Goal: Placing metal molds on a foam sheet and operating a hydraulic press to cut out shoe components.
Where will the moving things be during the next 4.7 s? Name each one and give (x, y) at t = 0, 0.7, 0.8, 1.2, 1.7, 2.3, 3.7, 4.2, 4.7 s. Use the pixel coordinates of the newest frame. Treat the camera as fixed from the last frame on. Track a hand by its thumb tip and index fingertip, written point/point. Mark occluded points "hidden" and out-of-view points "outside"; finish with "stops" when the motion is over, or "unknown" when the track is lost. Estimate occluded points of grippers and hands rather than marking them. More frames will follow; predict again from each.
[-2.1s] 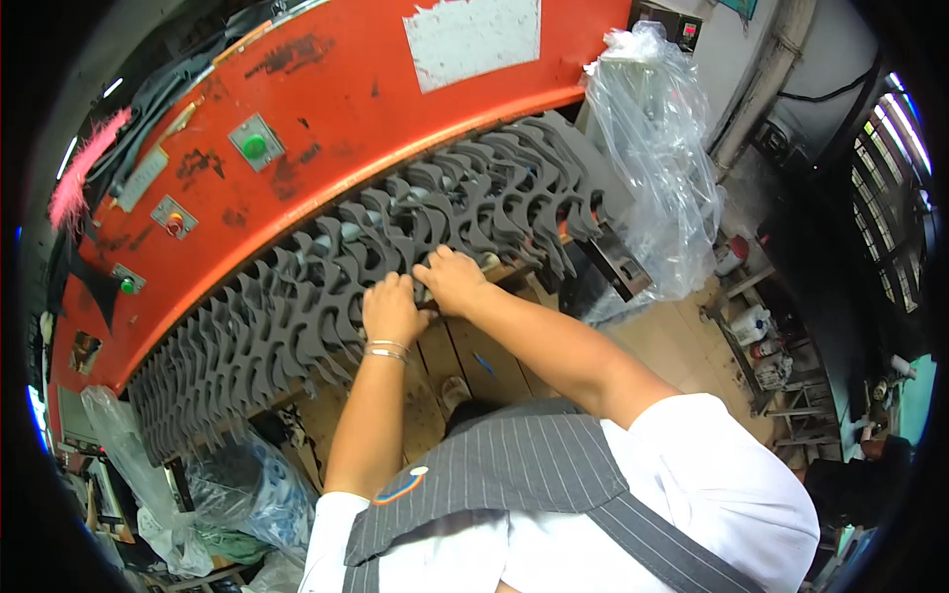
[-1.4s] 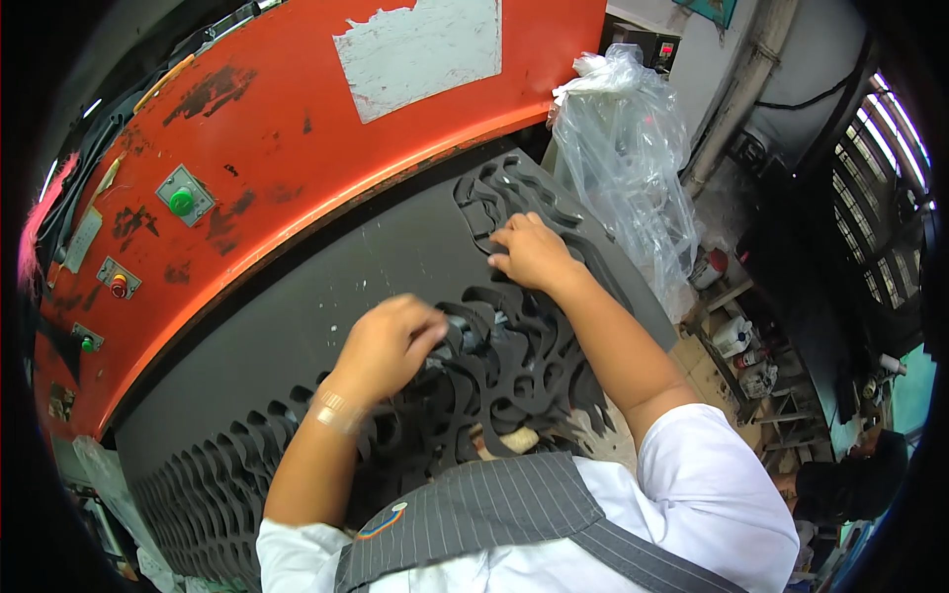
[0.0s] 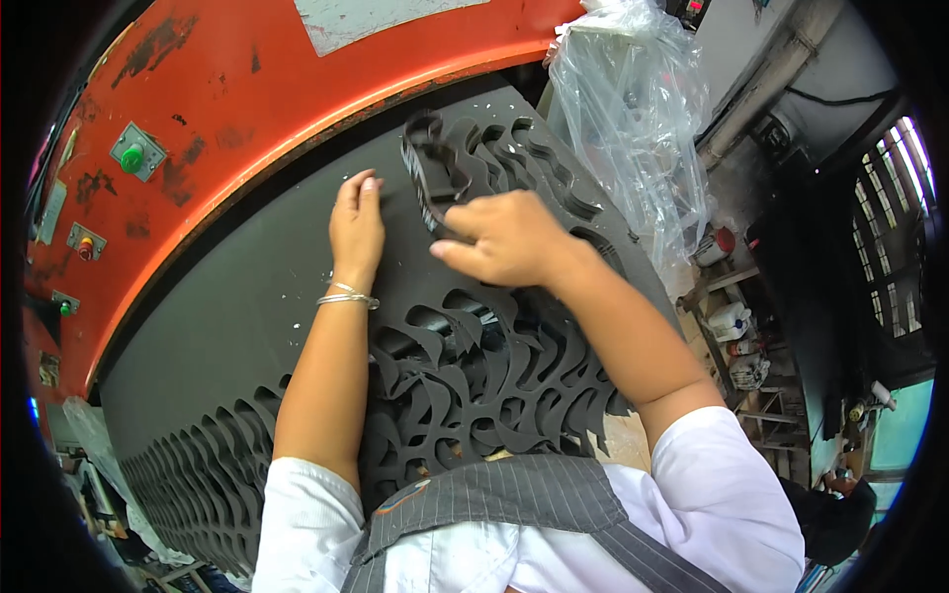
dark gray foam sheet with cutouts: (389, 319) (389, 319) (389, 319) (389, 319) (389, 319) (389, 319) (389, 319) (301, 284) (279, 256)
sliding press tray with wooden edge: hidden hidden hidden hidden hidden hidden (340, 387) (311, 382) (300, 370)
left hand: (371, 179)/(371, 172) (406, 221)/(389, 182) (403, 221)/(385, 178) (400, 214)/(391, 196) (410, 207)/(389, 167) (412, 204)/(386, 170) (250, 420)/(251, 419) (307, 416)/(282, 394) (307, 389)/(280, 370)
right hand: (443, 252)/(466, 234) (471, 285)/(451, 226) (470, 282)/(452, 233) (465, 273)/(452, 237) (473, 271)/(449, 205) (475, 268)/(442, 223) (309, 388)/(338, 360) (339, 374)/(329, 358) (335, 349)/(328, 329)

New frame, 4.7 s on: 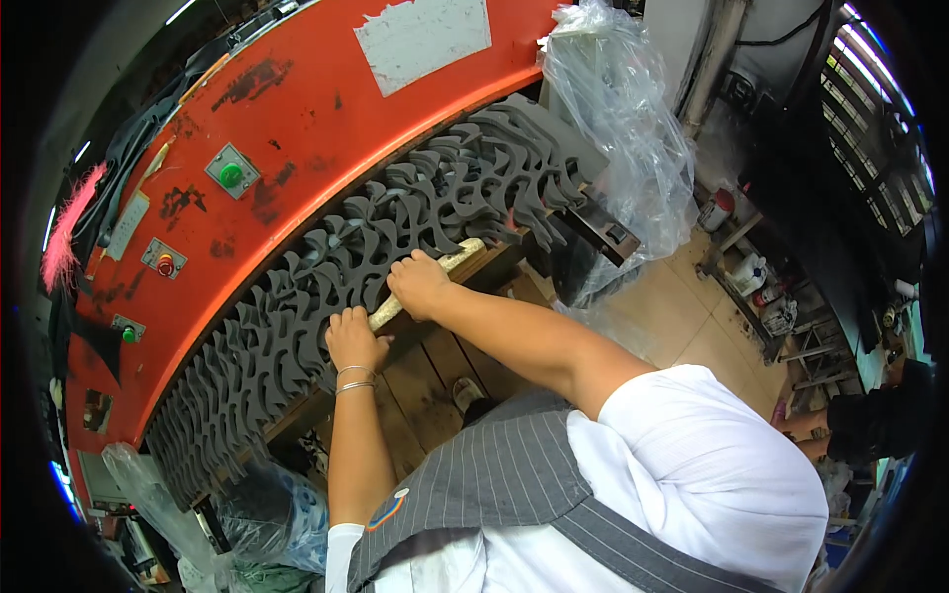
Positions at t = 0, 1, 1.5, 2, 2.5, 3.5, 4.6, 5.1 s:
curved metal cutting die: hidden (479, 180) (486, 152) (456, 190) (457, 191) (421, 183) hidden hidden
dark gray foam sheet with cutouts: (344, 267) (430, 340) (430, 340) (430, 340) (430, 340) (430, 340) (398, 320) (359, 306)
sliding press tray with wooden edge: (385, 311) (568, 372) (568, 372) (568, 372) hidden hidden (426, 350) (423, 346)
left hand: (387, 341)/(365, 324) (498, 225)/(493, 221) (503, 223)/(493, 221) (403, 201)/(399, 198) (448, 225)/(418, 205) (173, 346)/(174, 336) (433, 389)/(414, 359) (425, 369)/(407, 347)
right hand: (410, 302)/(403, 288) (515, 248)/(514, 225) (504, 144)/(514, 170) (470, 250)/(489, 239) (493, 258)/(480, 220) (422, 222)/(411, 187) (446, 370)/(434, 334) (442, 356)/(429, 324)

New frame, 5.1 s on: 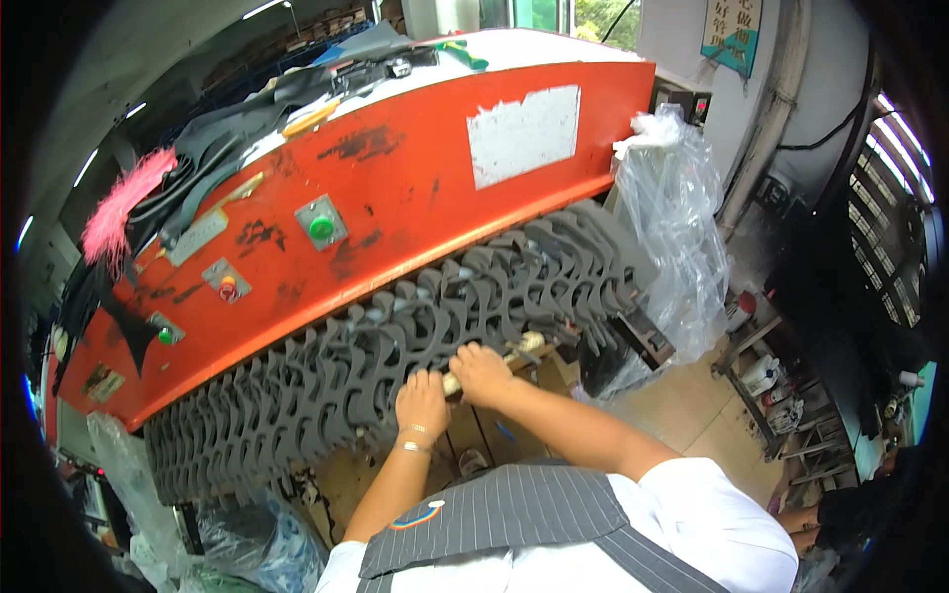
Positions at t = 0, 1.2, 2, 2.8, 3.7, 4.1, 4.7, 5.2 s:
curved metal cutting die: hidden (505, 275) (522, 244) (488, 288) (448, 268) stops
dark gray foam sheet with cutouts: (393, 341) (463, 377) (463, 377) (463, 377) (463, 377) (463, 377) (374, 387) (350, 391)
sliding press tray with wooden edge: (451, 382) (579, 439) (579, 439) (579, 439) (579, 439) (579, 439) (474, 415) (473, 397)
left hand: (446, 404)/(436, 382) (532, 329)/(527, 322) (499, 300)/(497, 295) (477, 321)/(451, 290) (145, 380)/(135, 387) (166, 365)/(143, 371) (470, 445)/(454, 418) (465, 420)/(452, 403)
right hand: (463, 396)/(458, 367) (538, 319)/(514, 302) (537, 265)/(533, 262) (514, 358)/(499, 320) (346, 313)/(352, 273) (360, 340)/(370, 328) (487, 436)/(475, 400) (487, 413)/(477, 386)

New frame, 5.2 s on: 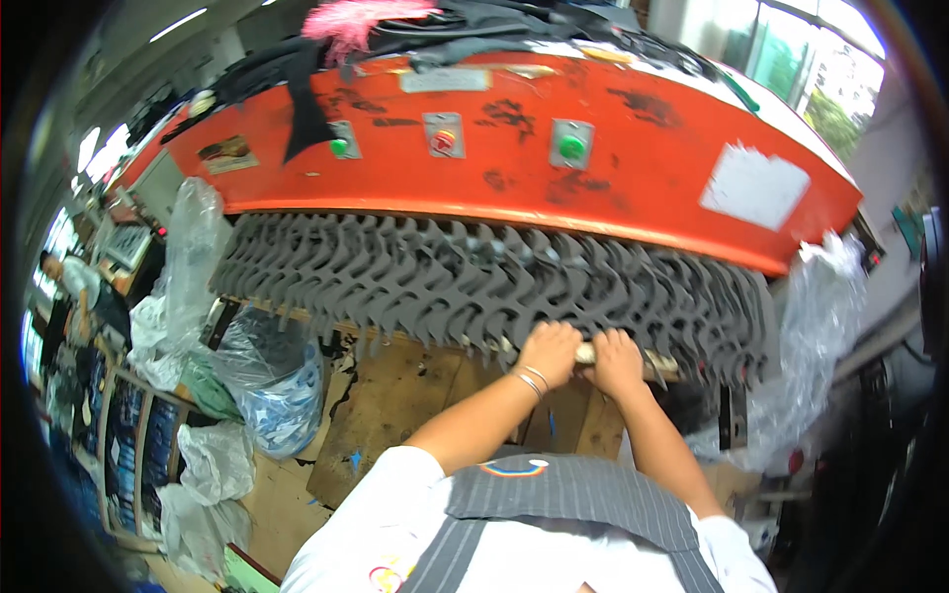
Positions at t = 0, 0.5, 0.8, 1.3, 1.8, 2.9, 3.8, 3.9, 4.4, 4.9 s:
curved metal cutting die: (656, 230) (656, 230) (656, 230) (668, 291) (676, 307) (651, 287) hidden hidden hidden hidden
dark gray foam sheet with cutouts: (489, 285) (544, 304) (584, 335) (584, 335) (584, 335) (584, 335) (584, 335) (584, 335) (584, 335) (549, 280)
sliding press tray with wooden edge: (586, 353) (572, 380) (634, 485) (634, 485) (634, 485) (634, 485) (634, 485) (634, 485) (593, 415) (551, 347)
left hand: (569, 366)/(571, 344) (559, 402)/(561, 373) (515, 304)/(519, 293) (656, 341)/(654, 336) (668, 339)/(669, 322) (624, 314)/(617, 273) (342, 122)/(306, 123) (345, 114)/(307, 117) (514, 295)/(514, 291) (523, 363)/(533, 327)
right hand: (587, 373)/(598, 345) (584, 404)/(596, 375) (660, 337)/(661, 321) (662, 338)/(652, 321) (667, 317)/(668, 317) (632, 364)/(638, 325) (585, 155)/(603, 147) (585, 139)/(598, 141) (547, 310)/(560, 315) (569, 363)/(582, 335)

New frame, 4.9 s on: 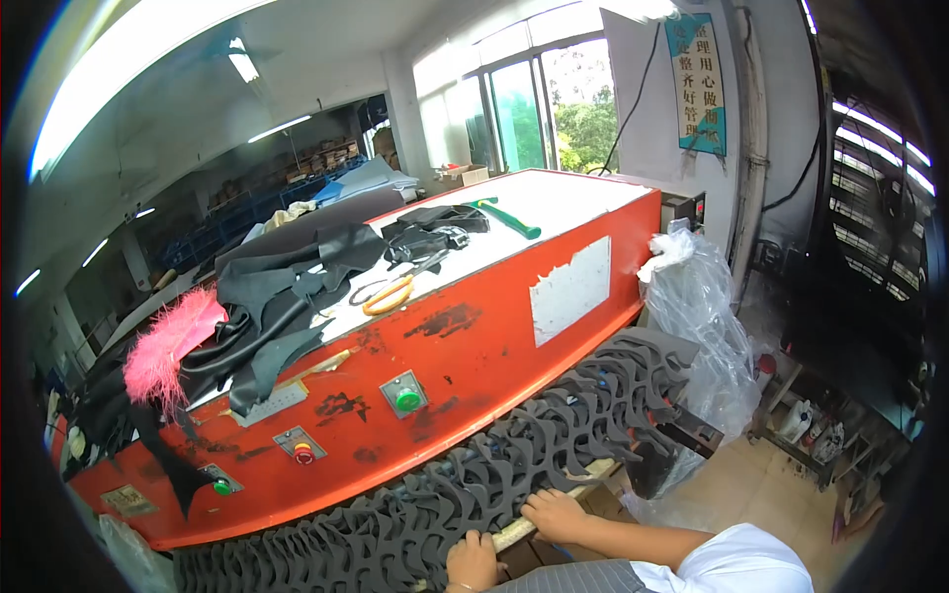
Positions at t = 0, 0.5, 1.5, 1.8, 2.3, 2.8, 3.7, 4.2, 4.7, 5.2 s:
curved metal cutting die: hidden hidden (527, 431) (538, 437) (503, 452) (506, 455) (492, 424) stops
dark gray foam sheet with cutouts: (467, 482) (415, 479) (480, 520) (480, 520) (480, 520) (480, 520) (480, 520) (480, 520) (445, 492) (422, 464)
sliding press tray with wooden edge: (513, 532) (517, 516) (613, 574) (613, 574) (613, 574) (613, 574) (613, 574) (519, 540) (502, 525) (489, 513)
left hand: (504, 563)/(488, 536) (505, 539)/(490, 525) (556, 470)/(548, 469) (558, 470)/(545, 459) (489, 464)/(476, 450) (515, 476)/(485, 448) (216, 464)/(188, 475) (450, 541)/(447, 542) (491, 550)/(479, 534) (488, 536)/(471, 525)
right hand: (538, 536)/(529, 514) (538, 523)/(532, 496) (552, 462)/(544, 455) (549, 449)/(547, 449) (526, 476)/(523, 470) (549, 496)/(530, 473) (412, 391)/(422, 371) (498, 526)/(511, 512) (519, 533)/(509, 511) (515, 525)/(500, 498)

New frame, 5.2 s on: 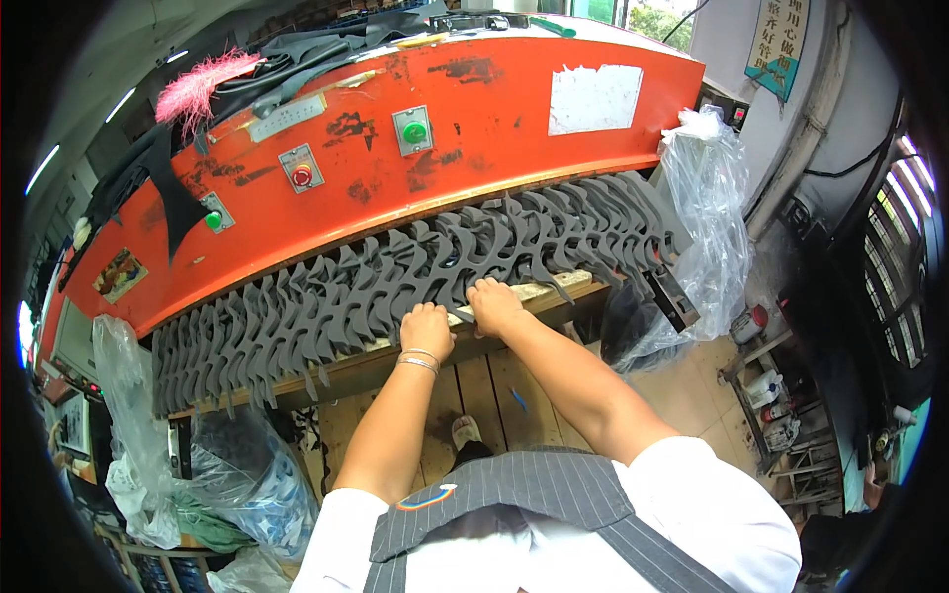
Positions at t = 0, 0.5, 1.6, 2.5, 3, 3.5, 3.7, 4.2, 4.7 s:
curved metal cutting die: (487, 223) (487, 223) (480, 249) (474, 250) (453, 220) hidden hidden hidden hidden
dark gray foam sheet with cutouts: (408, 279) (437, 310) (436, 360) (436, 360) (436, 360) (436, 360) (436, 360) (398, 337) (379, 307)
sliding press tray with wooden edge: (460, 317) (499, 377) (557, 443) (557, 443) (557, 443) (557, 443) (535, 416) (484, 352) (467, 336)
left hand: (451, 336)/(439, 320) (487, 362)/(460, 370) (447, 259)/(439, 252) (471, 272)/(451, 246) (285, 229)/(282, 221) (257, 247)/(220, 235) (373, 328)/(372, 325) (439, 375)/(433, 345) (439, 355)/(429, 338)
right hand: (481, 333)/(475, 299) (501, 347)/(499, 342) (484, 270)/(488, 265) (492, 308)/(492, 250) (454, 214)/(467, 172) (431, 213)/(445, 200) (434, 304)/(448, 291) (472, 368)/(481, 319) (482, 350)/(480, 318)

